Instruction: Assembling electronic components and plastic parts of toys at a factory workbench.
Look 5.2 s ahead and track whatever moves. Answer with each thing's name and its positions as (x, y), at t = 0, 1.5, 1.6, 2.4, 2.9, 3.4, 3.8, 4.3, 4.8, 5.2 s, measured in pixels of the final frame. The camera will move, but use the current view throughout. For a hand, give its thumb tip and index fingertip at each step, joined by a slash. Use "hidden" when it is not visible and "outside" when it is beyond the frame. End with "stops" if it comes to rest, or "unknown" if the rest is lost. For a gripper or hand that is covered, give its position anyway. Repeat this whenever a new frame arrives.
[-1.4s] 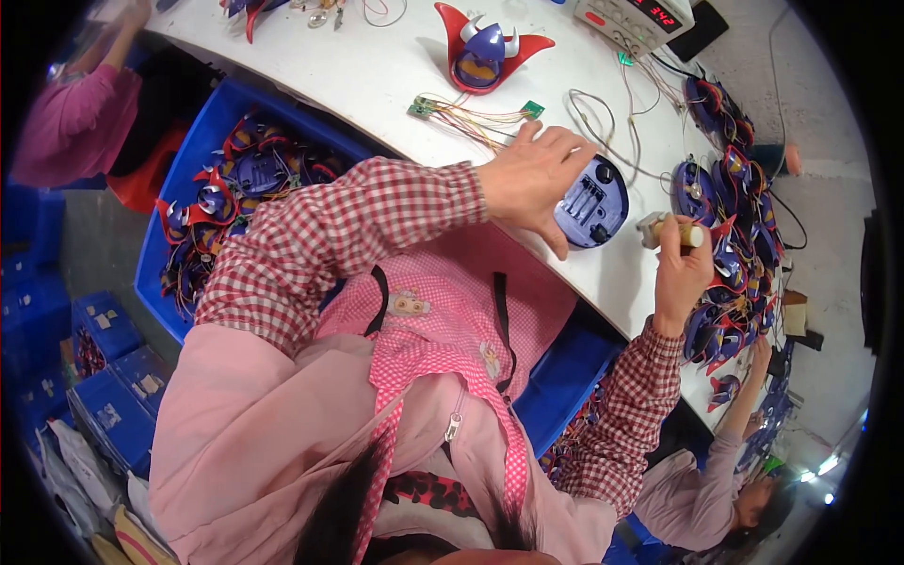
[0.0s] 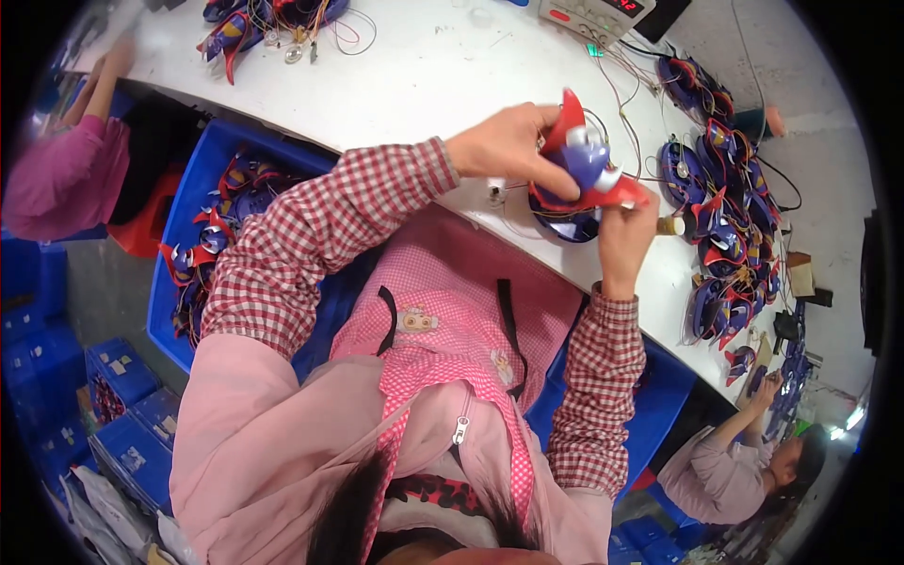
purple horned toy head with red collar: (586, 160) (168, 41) (188, 28) hidden hidden hidden hidden hidden hidden hidden
round purple plastic base: (682, 172) (682, 172) (682, 172) (682, 172) (666, 175) (666, 174) (673, 178) (735, 155) (791, 176) (817, 206)
left hand: (569, 180)/(583, 141) (181, 49)/(178, 31) (193, 37)/(193, 29) (660, 110)/(655, 99) (690, 86)/(678, 60) (655, 66)/(652, 59) (619, 99)/(615, 93) (630, 105)/(625, 98) (669, 113)/(680, 97) (702, 168)/(697, 148)
right hand: (612, 189)/(620, 184) (445, 167)/(455, 142) (451, 166)/(462, 143) (714, 175)/(715, 171) (678, 184)/(689, 171) (676, 168)/(686, 143) (683, 168)/(691, 158) (757, 146)/(750, 152) (809, 165)/(813, 176) (845, 207)/(836, 199)

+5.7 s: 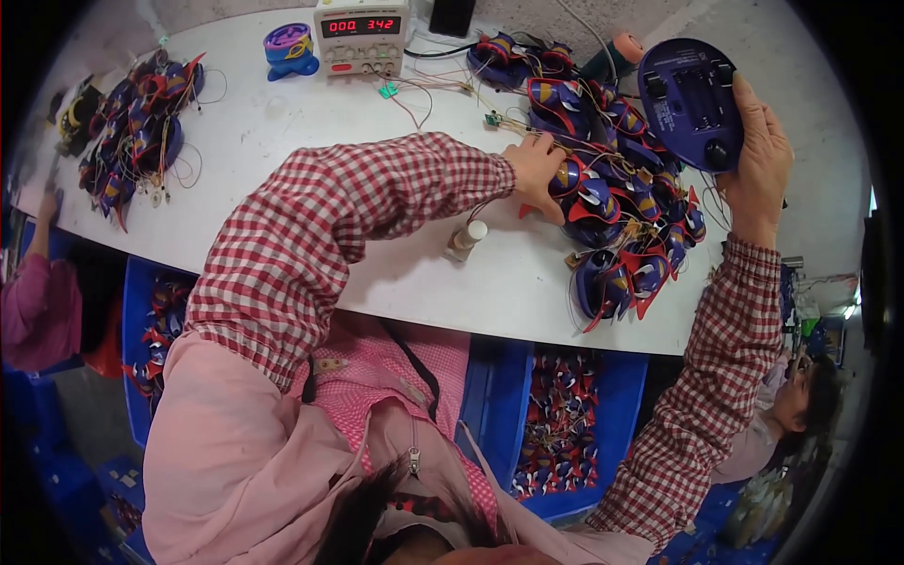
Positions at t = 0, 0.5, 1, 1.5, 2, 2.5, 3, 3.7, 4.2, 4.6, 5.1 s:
wired test plug with wooden handle: (466, 240) (466, 240) (466, 240) (466, 240) (466, 240) (466, 240) (466, 240) (488, 232) (415, 203) (390, 220) (384, 235)
round purple plastic base: (692, 106) (646, 115) (552, 86) (675, 88) (757, 77) (425, 223) (404, 245) (394, 216) (391, 223) stops
purple horned toy head with red collar: (565, 177) (577, 193) (602, 163) (638, 110) (368, 25) (181, 204) (245, 173) (219, 179) stops
wire harness with small circuit boards: hidden hidden hidden hidden (408, 132) (204, 303) (181, 261) stops
left hand: (560, 213)/(557, 156) (552, 221)/(572, 185) (589, 197)/(593, 170) (634, 100)/(626, 75) (364, 30)/outside (182, 209)/(198, 150) (237, 183)/(262, 163) (353, 193)/(342, 165) (372, 186)/(377, 179) (375, 184)/(381, 177) (374, 190)/(378, 185)
right hand: (742, 86)/(728, 89) (679, 100)/(671, 120) (584, 92)/(581, 99) (702, 101)/(696, 100) (779, 100)/(764, 82) (472, 194)/(455, 189) (393, 225)/(378, 235) (487, 225)/(512, 205) (412, 214)/(423, 200) (385, 230)/(390, 216) (381, 243)/(380, 229)

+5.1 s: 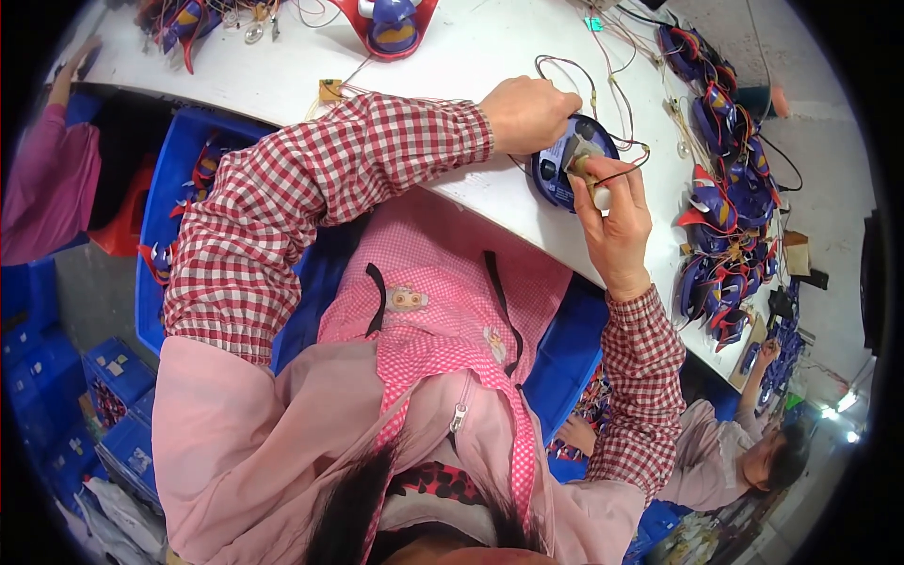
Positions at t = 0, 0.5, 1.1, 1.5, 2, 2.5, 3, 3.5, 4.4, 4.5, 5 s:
wire harness with small circuit boards: (332, 92) (332, 92) (332, 92) (336, 132) (348, 129) (345, 128) (344, 125) (334, 130) (335, 122) stops
left hand: (561, 116)/(562, 112) (563, 120)/(561, 113) (296, 150)/(291, 126) (344, 80)/(339, 66) (354, 78)/(340, 78) (340, 162)/(321, 145) (339, 190)/(345, 186) (369, 208)/(372, 212) stops
right hand: (581, 178)/(590, 165) (583, 164)/(595, 158) (385, 233)/(401, 194) (368, 209)/(366, 210) (376, 201)/(370, 205) (379, 201)/(370, 207) (386, 195)/(383, 206) (384, 190)/(378, 205) (387, 216)/(389, 204) stops

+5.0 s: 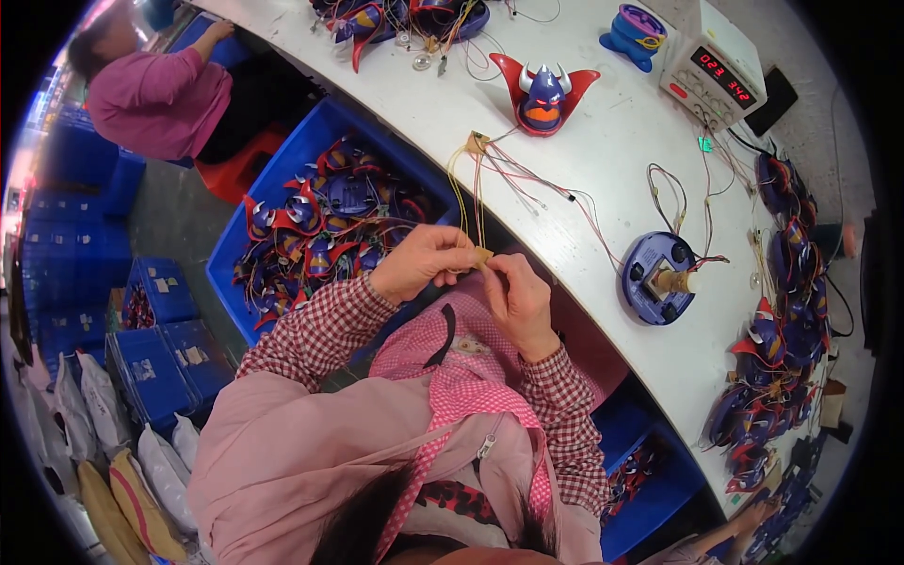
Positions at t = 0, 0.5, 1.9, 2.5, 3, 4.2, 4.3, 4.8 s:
wired test plug with wooden handle: (671, 281) (671, 281) (676, 270) (723, 330) stops
round purple plastic base: (660, 278) (660, 278) (655, 287) (648, 287) (654, 276) (647, 299) (653, 292) (294, 19)
purple horned toy head with red collar: (542, 99) (542, 99) (542, 99) (542, 99) (549, 91) (667, 268) (666, 259) (261, 17)
wire harness with small circuit boards: (476, 172) (475, 170) (532, 177) (532, 177) (525, 179) (605, 317) (602, 311) hidden
left hand: (475, 254)/(473, 260) (477, 251)/(474, 260) (632, 307)/(672, 229) (617, 289)/(642, 220) (558, 131)/(516, 89) (640, 298)/(666, 247) (642, 296)/(665, 238) (267, 15)/(267, 5)
right hand: (489, 269)/(493, 261) (488, 266)/(494, 260) (661, 261)/(674, 257) (730, 317)/(729, 318) (554, 212)/(556, 177) (695, 281)/(706, 271) (702, 271)/(712, 257) (571, 212)/(592, 181)

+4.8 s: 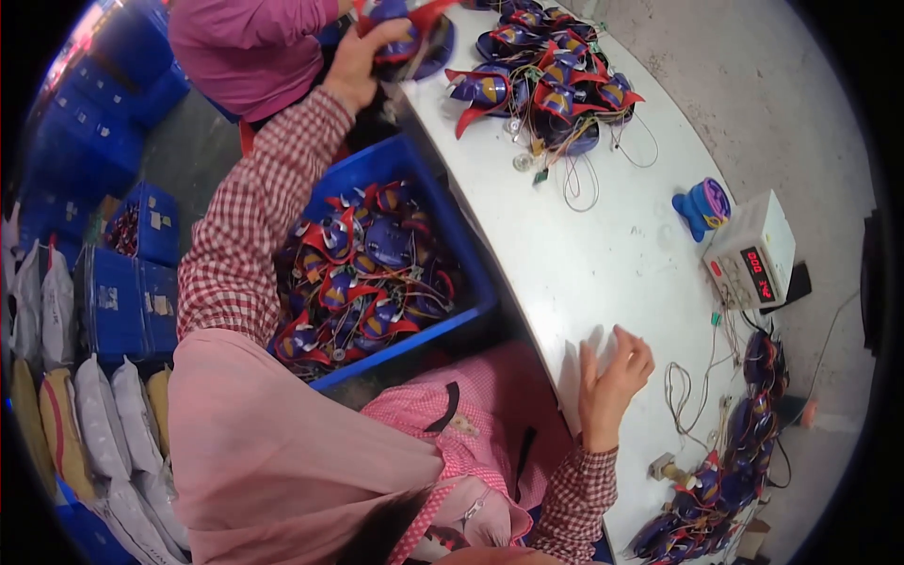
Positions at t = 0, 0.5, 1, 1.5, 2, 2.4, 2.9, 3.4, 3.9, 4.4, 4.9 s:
purple horned toy head with red collar: (401, 31) (426, 29) hidden hidden hidden hidden hidden hidden hidden hidden hidden
round purple plastic base: hidden hidden (736, 487) (736, 487) (744, 471) (790, 464) hidden hidden hidden (642, 358) (617, 396)
purple horned toy head with red collar: hidden hidden hidden hidden hidden hidden hidden (748, 430) (728, 368) (651, 267) (642, 283)
wire harness with small circuit boards: hidden hidden hidden hidden hidden hidden (760, 504) (767, 442) (746, 371) (680, 346) (609, 319)
left hand: (405, 30)/(406, 17) (413, 8)/(414, 20) (500, 85)/(509, 70) (727, 479)/(733, 469) (737, 486)/(735, 464) (796, 473)/(801, 452) unknown
right hand: (593, 348)/(621, 329) (546, 336)/(587, 320) (551, 350)/(584, 340) (728, 536)/(728, 528) (748, 498)/(738, 502) (745, 492)/(739, 490) (745, 465)/(766, 451) (786, 421)/(776, 421) (775, 340)/(767, 329) (619, 306)/(640, 280) (672, 458)/(696, 453)

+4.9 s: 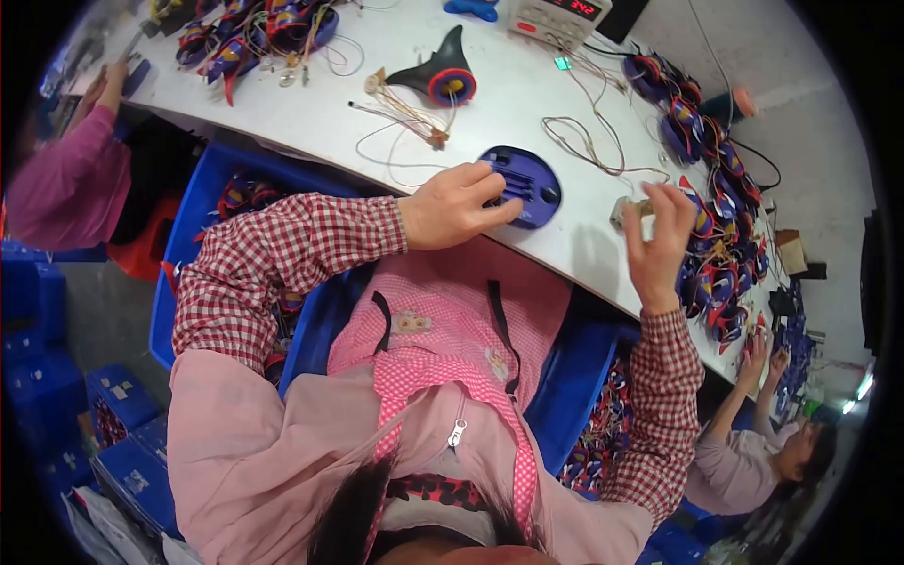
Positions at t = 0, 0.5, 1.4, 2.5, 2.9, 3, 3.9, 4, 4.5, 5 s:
wired test plug with wooden handle: (630, 212) (651, 200) (568, 195) (584, 191) stops
round purple plastic base: (517, 188) (556, 189) (561, 194) (573, 195) stops
purple horned toy head with red collar: (442, 76) (442, 76) (442, 76) (450, 79) (438, 80) (436, 72) (472, 72) (467, 78) (465, 59) (465, 59)
wire harness with small circuit boards: (407, 113) (407, 113) (407, 113) (407, 113) (395, 107) (390, 128) (505, 114) (513, 115) (453, 185) (432, 143)
left hand: (486, 217)/(517, 208) (559, 147)/(553, 120) (540, 165)/(535, 157) (417, 88)/(472, 59) (414, 102)/(467, 66) (413, 94)/(454, 60) (486, 67)/(507, 46) (488, 74)/(508, 53) (494, 130)/(495, 113) (420, 177)/(438, 171)
right hand: (627, 206)/(645, 183) (653, 185)/(649, 187) (560, 196)/(575, 187) (393, 232)/(392, 198) (427, 145)/(426, 129) (433, 149)/(429, 133) (500, 115)/(494, 108) (499, 116)/(493, 107) (450, 138)/(446, 124) (450, 196)/(456, 167)

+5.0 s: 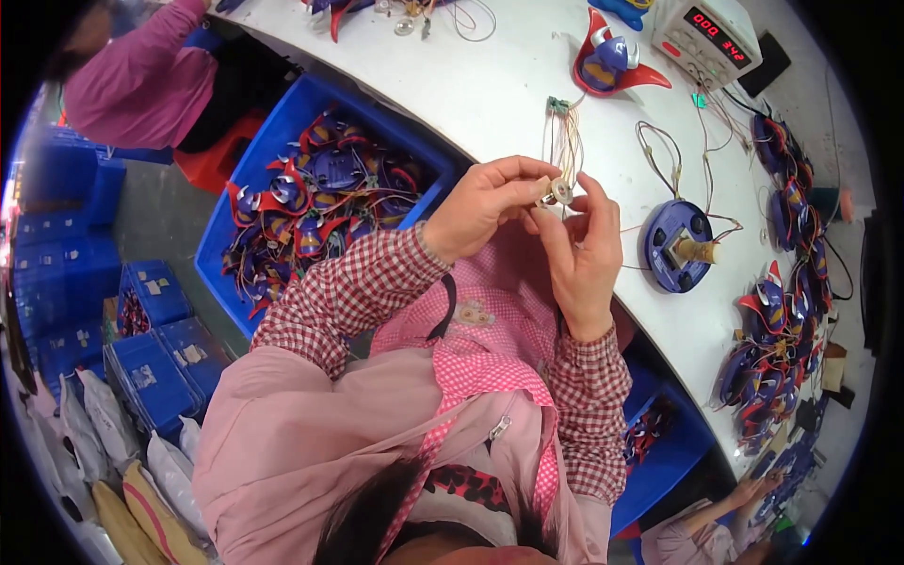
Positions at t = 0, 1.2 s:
left hand: (539, 179)/(557, 177) (528, 121)/(543, 94)
right hand: (564, 210)/(578, 181) (592, 205)/(588, 196)

